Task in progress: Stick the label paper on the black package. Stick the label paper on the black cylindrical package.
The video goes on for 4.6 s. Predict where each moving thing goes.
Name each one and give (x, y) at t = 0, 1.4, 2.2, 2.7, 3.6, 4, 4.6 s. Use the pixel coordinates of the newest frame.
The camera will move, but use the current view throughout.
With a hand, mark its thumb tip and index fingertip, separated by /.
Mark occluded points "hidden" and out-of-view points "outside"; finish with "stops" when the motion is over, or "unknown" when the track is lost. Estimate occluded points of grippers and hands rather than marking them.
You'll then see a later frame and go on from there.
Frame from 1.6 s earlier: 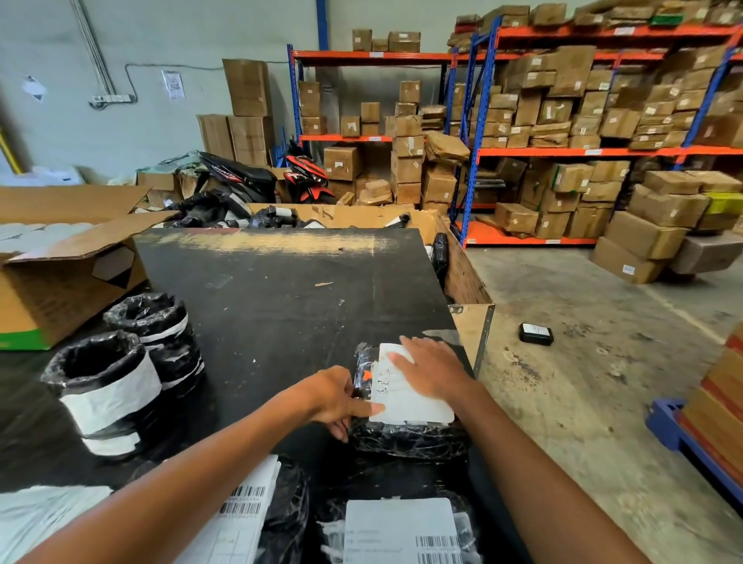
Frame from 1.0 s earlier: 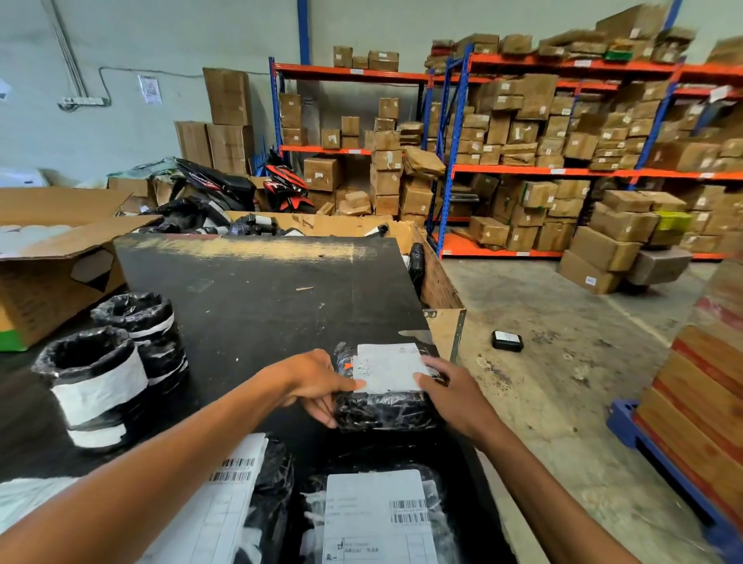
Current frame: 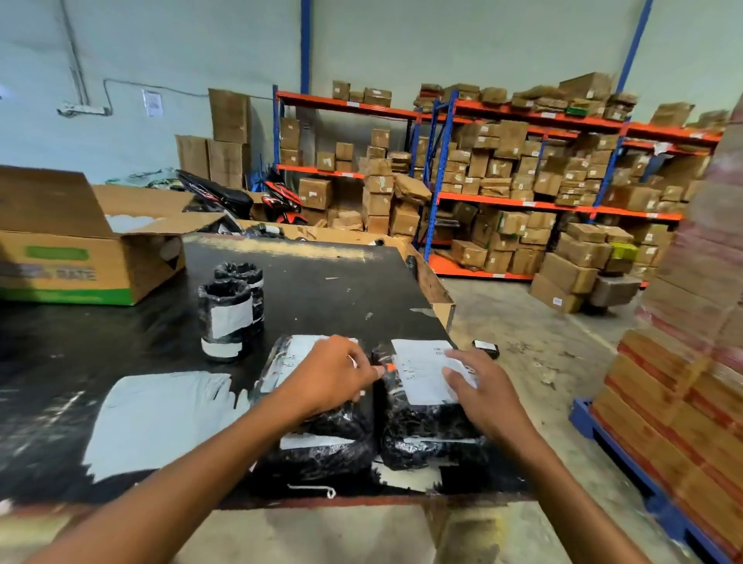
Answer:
black wrapped rectangular package with orange mark: (427, 391) (457, 377) stops
white shipping label: (163, 419) (118, 381) (148, 345) (147, 348) (144, 361) (129, 342) (147, 289)
translucent label backing sheet: hidden hidden hidden hidden (175, 327) (191, 254) (215, 353)
left hand: (383, 366)/(369, 385) (91, 361)/(95, 376) (119, 324)/(132, 334) (121, 328)/(135, 340) (130, 348)/(130, 383) (109, 333)/(116, 360) (79, 265)/(90, 280)
right hand: (445, 368)/(439, 352) (170, 379)/(184, 365) (199, 373)/(188, 386) (193, 367)/(186, 378) (173, 336)/(163, 341) (256, 207)/(256, 210) (216, 334)/(221, 349)

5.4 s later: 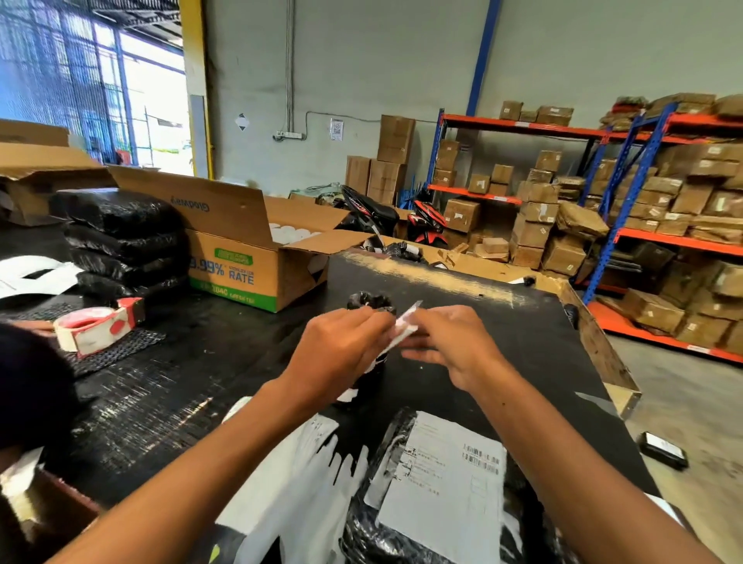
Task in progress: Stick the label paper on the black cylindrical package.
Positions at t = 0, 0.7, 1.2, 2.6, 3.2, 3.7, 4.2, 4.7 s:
black wrapped cylindrical package: (360, 381) (350, 367) (351, 329) (362, 326) (365, 325) (416, 320) (414, 315) (429, 316)
white shipping label: (401, 329) (456, 341) (406, 309) (412, 356) (417, 350) (412, 332) (410, 333) (428, 323)
left hand: (398, 327)/(391, 322) (373, 345)/(355, 349) (347, 292)/(373, 296) (375, 293)/(388, 304) (380, 288)/(389, 301) (388, 276)/(396, 290) (407, 268)/(399, 274) (420, 298)/(409, 280)
right hand: (406, 313)/(399, 324) (473, 299)/(471, 307) (433, 283)/(434, 289) (435, 323)/(436, 333) (429, 321)/(460, 303) (443, 294)/(451, 308) (432, 274)/(457, 299) (453, 287)/(453, 299)

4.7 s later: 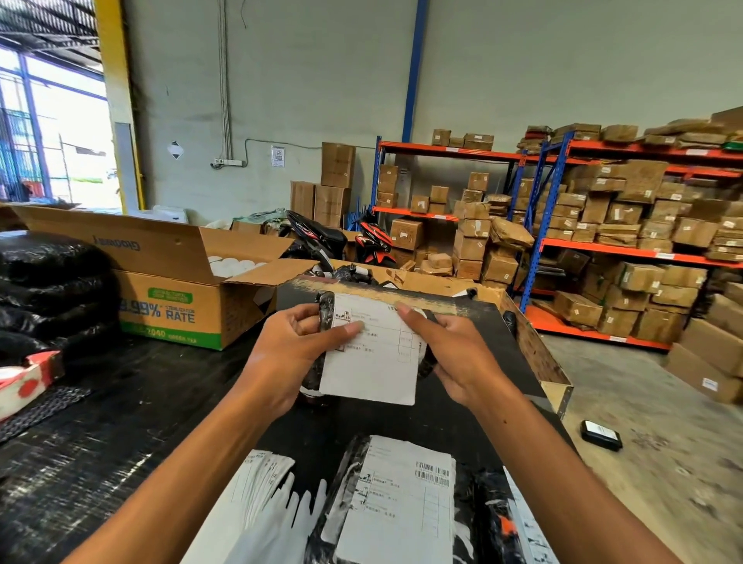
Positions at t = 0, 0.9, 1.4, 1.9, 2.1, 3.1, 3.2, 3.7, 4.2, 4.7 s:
black wrapped cylindrical package: (371, 343) (475, 331) (577, 413) (577, 449) (587, 433) (577, 453) stops
white shipping label: (371, 349) (471, 329) (578, 421) (575, 454) (575, 432) (576, 461) stops
white shipping label: hidden (228, 490) (228, 490) (228, 490) (228, 490) (198, 483) (184, 462) (193, 412) (219, 419) (234, 495)
left hand: (359, 327)/(350, 310) (441, 368)/(435, 301) (553, 394)/(538, 336) (512, 438)/(524, 400) (437, 406)/(448, 380) (172, 452)/(162, 473) (169, 436)/(162, 455) (180, 381)/(187, 396) (208, 387)/(213, 400) (246, 407)/(254, 414)
right hand: (390, 313)/(393, 324) (483, 382)/(525, 309) (561, 473)/(613, 395) (557, 466)/(624, 410) (528, 390)/(545, 375) (236, 503)/(245, 490) (239, 463)/(239, 490) (223, 465)/(219, 476) (245, 476)/(240, 487) (245, 426)/(235, 434)

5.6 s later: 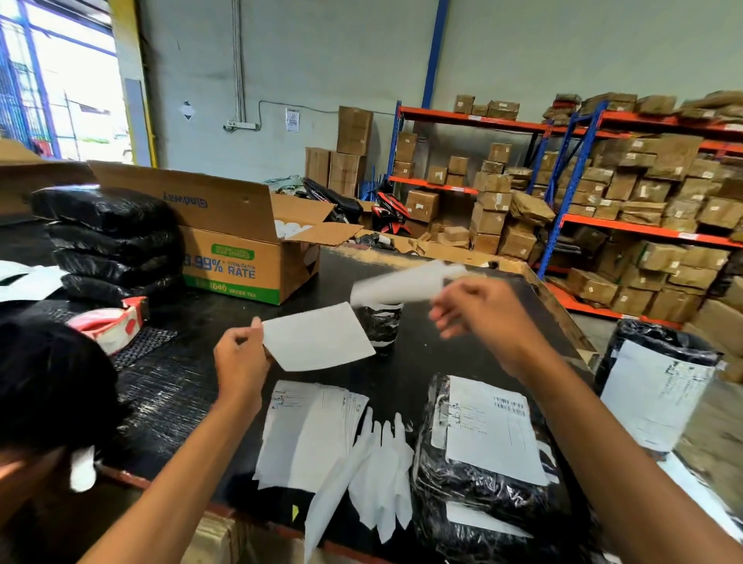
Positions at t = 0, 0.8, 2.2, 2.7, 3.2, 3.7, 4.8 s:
black wrapped cylindrical package: (378, 322) (378, 322) (384, 305) (399, 309) (398, 311) (447, 273) (495, 267)
white shipping label: (317, 337) (387, 343) (438, 288) (445, 319) (447, 320) (451, 298) (492, 276)
translucent label backing sheet: (404, 284) (374, 461) hidden hidden hidden hidden hidden
left hand: (257, 317)/(264, 333) (391, 330)/(376, 325) (386, 276)/(401, 280) (400, 268)/(415, 279) (412, 286)/(411, 296) (417, 249)/(416, 261) (475, 260)/(453, 248)
right hand: (443, 295)/(433, 305) (410, 311)/(401, 336) (457, 262)/(449, 275) (467, 287)/(465, 307) (458, 291)/(466, 316) (479, 252)/(496, 251) (508, 278)/(526, 217)

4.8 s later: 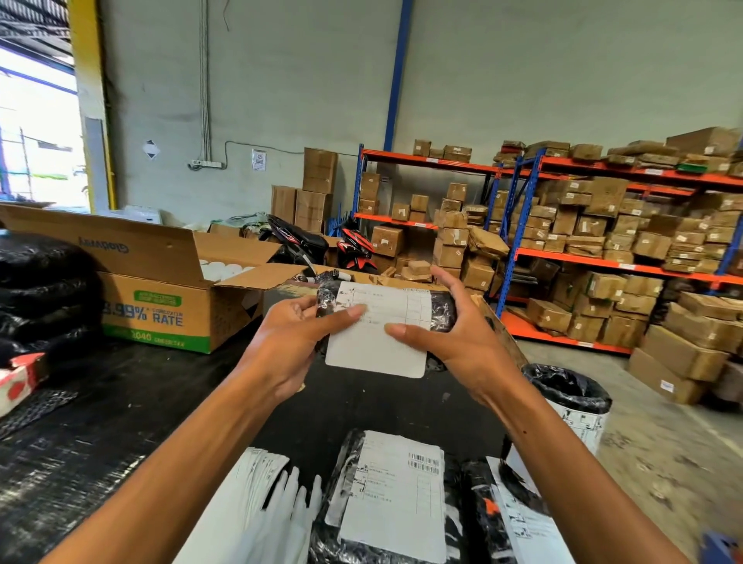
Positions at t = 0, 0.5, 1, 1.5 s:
black wrapped cylindrical package: (383, 320) (411, 345) (403, 370) (413, 410)
white shipping label: (378, 330) (410, 337) (409, 383) (410, 426)
left hand: (362, 314)/(352, 299) (377, 357)/(392, 321) (376, 365)/(405, 336) (388, 382)/(421, 371)
right hand: (390, 333)/(423, 266) (415, 380)/(461, 282) (397, 425)/(427, 333) (396, 447)/(437, 389)

